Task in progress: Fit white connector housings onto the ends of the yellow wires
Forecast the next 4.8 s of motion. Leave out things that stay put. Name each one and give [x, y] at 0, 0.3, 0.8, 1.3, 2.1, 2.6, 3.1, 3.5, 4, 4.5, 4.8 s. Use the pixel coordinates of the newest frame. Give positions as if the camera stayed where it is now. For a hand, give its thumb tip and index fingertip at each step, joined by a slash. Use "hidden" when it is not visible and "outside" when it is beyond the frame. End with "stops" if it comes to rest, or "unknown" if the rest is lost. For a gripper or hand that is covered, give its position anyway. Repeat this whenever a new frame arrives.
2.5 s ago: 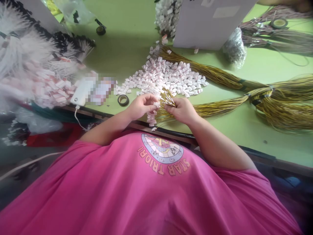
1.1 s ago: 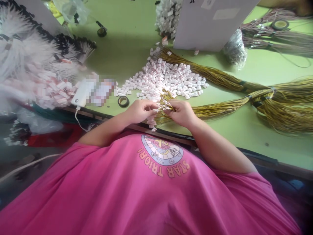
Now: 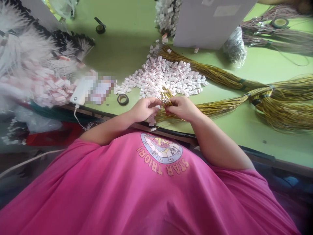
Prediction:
white connector housing: hidden hidden hidden hidden hidden hidden hidden [145, 96] [158, 104] [159, 107] [161, 107]
left hand: [160, 109]/[161, 106] [159, 109]/[162, 107] [157, 109]/[160, 106] [160, 110]/[160, 107] [163, 109]/[159, 109] [161, 108]/[159, 109] [139, 95]/[140, 94] [144, 97]/[147, 98] [161, 101]/[159, 104] [163, 109]/[160, 107] [165, 110]/[161, 108]
right hand: [168, 110]/[168, 112] [169, 110]/[168, 111] [166, 117]/[166, 118] [166, 111]/[167, 114] [166, 110]/[171, 113] [166, 108]/[172, 112] [161, 116]/[166, 117] [164, 108]/[165, 110] [166, 107]/[169, 110] [165, 110]/[169, 112] [163, 110]/[167, 114]

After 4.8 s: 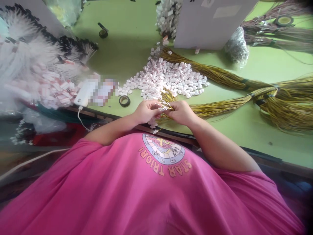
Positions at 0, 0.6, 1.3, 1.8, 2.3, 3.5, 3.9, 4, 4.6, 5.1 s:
white connector housing: hidden hidden hidden hidden hidden hidden hidden [139, 88] [161, 103] [163, 105]
left hand: [166, 111]/[162, 109] [132, 91]/[130, 93] [164, 105]/[161, 103] [162, 108]/[161, 107] [164, 110]/[162, 110] [143, 97]/[142, 95] [133, 90]/[131, 88] [140, 93]/[139, 91] [161, 104]/[161, 100] [166, 108]/[163, 107]
right hand: [164, 111]/[167, 114] [165, 107]/[168, 112] [167, 107]/[171, 110] [166, 108]/[166, 112] [167, 108]/[167, 112] [167, 106]/[170, 109] [168, 107]/[170, 108] [168, 107]/[169, 108] [168, 106]/[170, 108] [167, 109]/[170, 111]

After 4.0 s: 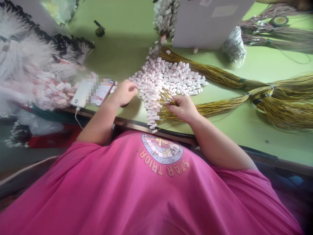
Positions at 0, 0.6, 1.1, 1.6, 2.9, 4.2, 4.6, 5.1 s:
white connector housing: [137, 88] [160, 103] [162, 106] [161, 105] hidden hidden hidden hidden
left hand: [139, 94]/[138, 91] [161, 104]/[161, 101] [165, 109]/[163, 107] [161, 107]/[162, 107] [161, 104]/[161, 102] [163, 110]/[162, 109] [163, 109]/[162, 109] [140, 92]/[142, 90]

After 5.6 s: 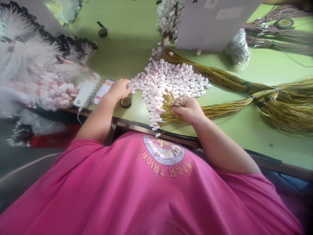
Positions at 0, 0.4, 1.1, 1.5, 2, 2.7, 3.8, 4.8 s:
white connector housing: [131, 86] [150, 93] [166, 106] [165, 107] [166, 108] hidden hidden hidden
white connector housing: hidden hidden hidden hidden hidden [133, 87] [167, 108] hidden
left hand: [132, 91]/[131, 89] [147, 96]/[148, 92] [169, 107]/[168, 104] [171, 110]/[167, 107] [170, 109]/[168, 107] [134, 93]/[135, 91] [168, 110]/[167, 108] [151, 98]/[151, 95]

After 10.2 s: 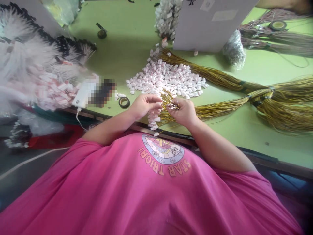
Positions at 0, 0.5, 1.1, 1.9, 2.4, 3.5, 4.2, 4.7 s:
white connector housing: hidden hidden hidden [136, 90] [161, 102] [163, 108] hidden hidden
left hand: [163, 106]/[161, 102] [164, 109]/[165, 107] [159, 106]/[161, 104] [136, 92]/[136, 91] [162, 108]/[161, 102] [164, 111]/[164, 108] [128, 94]/[130, 93] [134, 91]/[137, 90]
right hand: [168, 108]/[171, 110] [165, 110]/[169, 113] [166, 107]/[167, 108] [167, 106]/[169, 108] [166, 106]/[170, 110] [166, 109]/[168, 113] [168, 107]/[166, 105] [167, 107]/[167, 108]

